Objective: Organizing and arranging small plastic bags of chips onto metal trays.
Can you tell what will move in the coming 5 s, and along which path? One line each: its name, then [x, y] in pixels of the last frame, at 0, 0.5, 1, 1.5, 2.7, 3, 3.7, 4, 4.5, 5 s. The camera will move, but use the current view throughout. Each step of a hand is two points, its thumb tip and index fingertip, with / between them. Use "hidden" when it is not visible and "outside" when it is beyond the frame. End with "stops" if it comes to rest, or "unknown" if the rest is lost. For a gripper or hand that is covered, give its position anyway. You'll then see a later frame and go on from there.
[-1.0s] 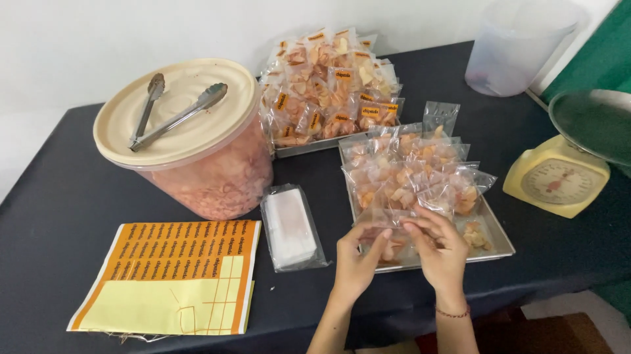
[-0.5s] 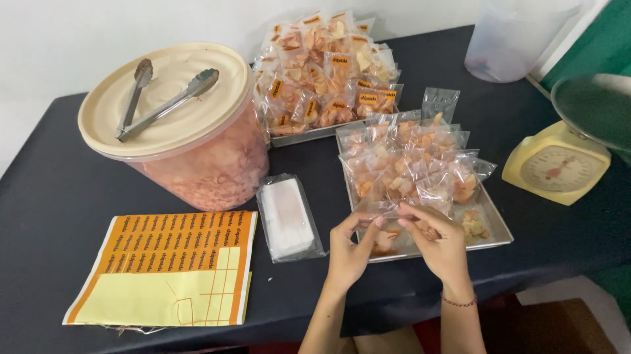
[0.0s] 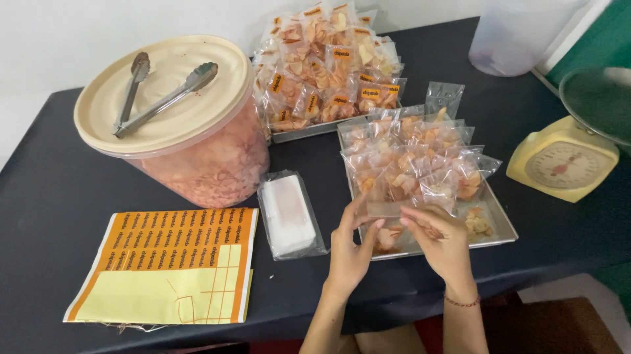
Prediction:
small clear bag of chips: [387, 232] [370, 260] [310, 273] [333, 271] [354, 250] [358, 253] [359, 258] [361, 258] [360, 257] [356, 254]
pack of empty plastic bags: [289, 215] [289, 215] [289, 215] [314, 199] [303, 172] stops
orange and yellow sticker sheet: [166, 265] [166, 265] [166, 265] [166, 265] [166, 265] [166, 265] [163, 266] [179, 263] [219, 275] [228, 272]
left hand: [381, 222]/[373, 197] [359, 251]/[358, 249] [271, 254]/[285, 246] [318, 237]/[312, 221] [341, 233]/[354, 242] [350, 242]/[348, 243] [266, 253]/[245, 235] [260, 260]/[257, 242] [310, 280]/[298, 260] [323, 287]/[309, 263]
right hand: [403, 222]/[402, 209] [385, 244]/[383, 240] [322, 250]/[315, 251] [346, 246]/[339, 246] [379, 233]/[371, 226] [375, 237]/[377, 217] [382, 234]/[381, 222] [385, 234]/[385, 221] [384, 232]/[384, 219] [381, 230]/[381, 218]

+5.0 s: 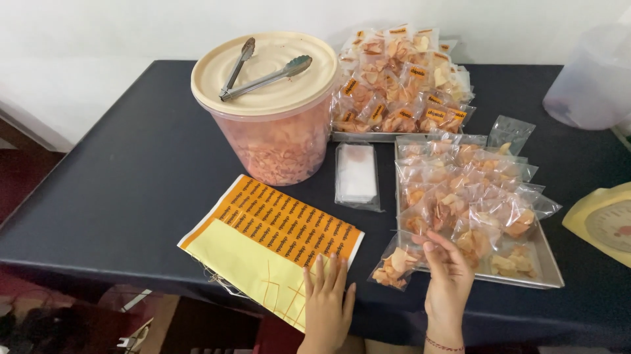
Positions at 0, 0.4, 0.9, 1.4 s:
left hand: [355, 287]/[346, 260] [338, 254]/[330, 227] [320, 218]/[311, 186] [315, 211]/[303, 177]

